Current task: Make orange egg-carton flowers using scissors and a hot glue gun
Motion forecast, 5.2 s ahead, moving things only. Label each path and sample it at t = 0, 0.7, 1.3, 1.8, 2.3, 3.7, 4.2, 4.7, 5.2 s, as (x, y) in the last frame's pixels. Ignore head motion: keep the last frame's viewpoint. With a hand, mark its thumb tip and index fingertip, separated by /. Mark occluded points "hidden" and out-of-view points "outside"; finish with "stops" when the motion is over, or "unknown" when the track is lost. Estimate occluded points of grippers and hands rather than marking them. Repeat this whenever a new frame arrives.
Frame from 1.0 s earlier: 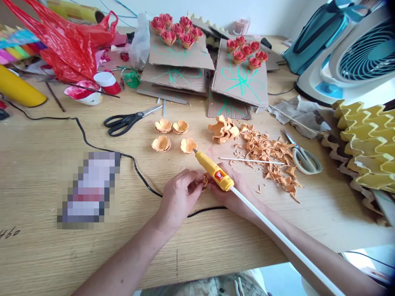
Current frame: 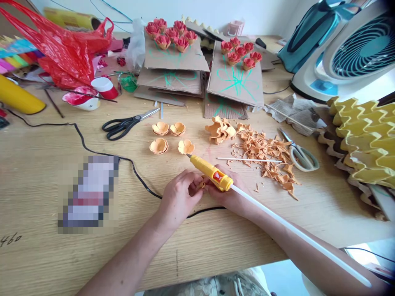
yellow hot glue gun: (212, 173) (231, 172) (227, 179) stops
orange egg-carton flower bud: (202, 184) (194, 172) (186, 172) stops
left hand: (200, 187)/(201, 187) (190, 177)/(193, 174) (184, 173)/(188, 168) (184, 175)/(188, 168) (186, 174)/(189, 169) (186, 174)/(189, 168) stops
right hand: (208, 186)/(209, 183) (216, 185)/(219, 187) (215, 192)/(220, 197) (216, 191)/(217, 195) (216, 192)/(211, 188) (213, 191)/(210, 190) (212, 191)/(209, 190) (214, 191)/(208, 187) (214, 189)/(215, 193)

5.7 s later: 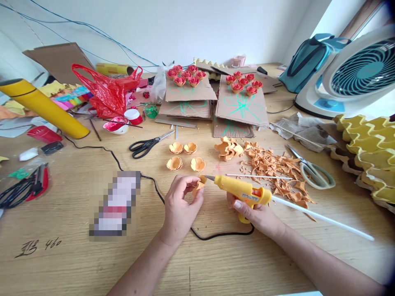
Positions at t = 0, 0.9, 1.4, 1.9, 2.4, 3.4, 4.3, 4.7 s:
yellow hot glue gun: (244, 192) (237, 181) (237, 179) (233, 182) (230, 181) (235, 181) stops
orange egg-carton flower bud: (200, 184) (216, 194) (212, 194) (212, 194) (212, 194) (216, 193) (216, 196) (218, 196)
left hand: (198, 188)/(201, 183) (213, 197)/(217, 194) (210, 198)/(211, 199) (210, 200)/(212, 198) (209, 199)/(212, 198) (216, 199)/(216, 200) (216, 200)/(219, 201) (219, 201)/(221, 199)
right hand: (232, 201)/(232, 206) (218, 198)/(226, 195) (221, 192)/(223, 186) (221, 193)/(219, 188) (221, 194)/(222, 193) (218, 199)/(224, 193) (220, 202)/(223, 193) (220, 206)/(225, 192)

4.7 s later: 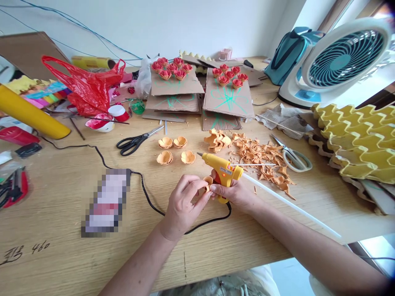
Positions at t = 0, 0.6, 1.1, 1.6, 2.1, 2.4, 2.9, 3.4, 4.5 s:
yellow hot glue gun: (222, 169) (223, 168) (224, 169) (224, 168) (224, 169) (221, 169) (226, 184) (223, 187) (221, 190)
orange egg-carton flower bud: (207, 184) (208, 185) (208, 187) (212, 191) (216, 193) (213, 192) (188, 175) stops
left hand: (208, 189)/(210, 187) (207, 189)/(207, 175) (208, 191)/(213, 174) (204, 194)/(204, 173) (210, 193)/(212, 190) (210, 193)/(215, 185) (187, 174)/(190, 170) (188, 175)/(189, 170) (188, 178)/(189, 171)
right hand: (208, 193)/(213, 181) (209, 189)/(212, 182) (210, 189)/(212, 183) (214, 188)/(214, 180) (217, 185)/(217, 187) (214, 179)/(211, 184) (216, 195)/(220, 199) (213, 197)/(219, 201) (211, 197)/(223, 200)

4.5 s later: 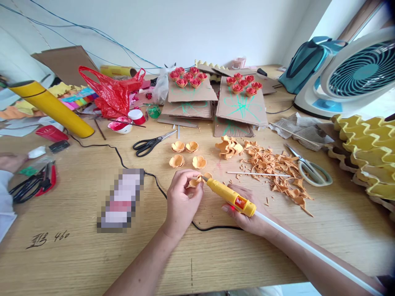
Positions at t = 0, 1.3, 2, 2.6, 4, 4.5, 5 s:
yellow hot glue gun: (232, 197) (231, 198) (231, 198) (241, 193) (234, 180) (232, 185) (228, 189)
orange egg-carton flower bud: (197, 181) (198, 180) (197, 180) (199, 182) (215, 193) (217, 198) (217, 200)
left hand: (200, 182)/(201, 176) (199, 182)/(201, 176) (198, 182)/(200, 175) (202, 183)/(204, 178) (206, 197)/(214, 192) (210, 200)/(217, 200) (210, 201)/(219, 200)
right hand: (222, 204)/(235, 209) (221, 204)/(234, 209) (221, 204)/(234, 208) (226, 200)/(237, 206) (221, 193)/(222, 192) (224, 199)/(225, 195) (222, 201)/(229, 198)

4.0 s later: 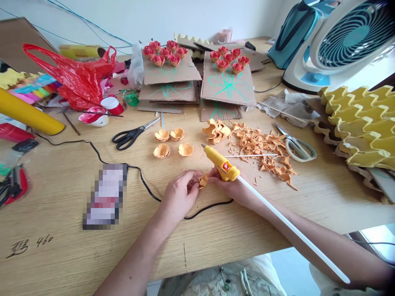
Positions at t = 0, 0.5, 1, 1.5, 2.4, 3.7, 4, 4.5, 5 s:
yellow hot glue gun: (222, 164) (219, 170) (216, 174) (218, 173) (222, 174) (233, 165) (234, 168) (233, 170) (237, 167)
orange egg-carton flower bud: (203, 180) (206, 185) (206, 186) (205, 186) (207, 185) (214, 179) (212, 184) stops
left hand: (194, 184)/(202, 179) (199, 187)/(206, 186) (198, 188)/(207, 186) (203, 188)/(208, 183) (205, 187)/(210, 183) (187, 170)/(194, 165) (194, 172)/(191, 159) (208, 184)/(207, 181) (207, 184)/(209, 181)
right hand: (209, 179)/(211, 178) (212, 184)/(213, 180) (211, 187)/(217, 183) (212, 185)/(215, 183) (211, 188)/(213, 180) (216, 179)/(217, 174) (214, 182)/(214, 178) (212, 185)/(213, 178) (214, 179)/(217, 176)

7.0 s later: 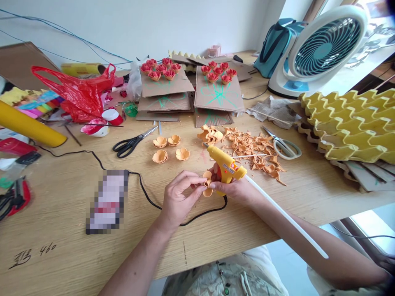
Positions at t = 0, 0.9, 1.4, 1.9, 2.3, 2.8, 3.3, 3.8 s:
yellow hot glue gun: (227, 164) (224, 166) (221, 168) (218, 168) (224, 165) (230, 160) stops
left hand: (205, 185)/(208, 182) (206, 187)/(205, 187) (203, 186)/(204, 187) (205, 189)/(206, 188) (197, 180)/(200, 179) (199, 183)/(204, 178) (201, 187)/(205, 191) (200, 186)/(200, 195)
right hand: (208, 187)/(214, 177) (207, 185)/(212, 179) (207, 183)/(206, 182) (211, 181)/(211, 179) (213, 179)/(213, 179) (215, 173)/(218, 174) (213, 174)/(215, 175) (212, 174)/(214, 177)

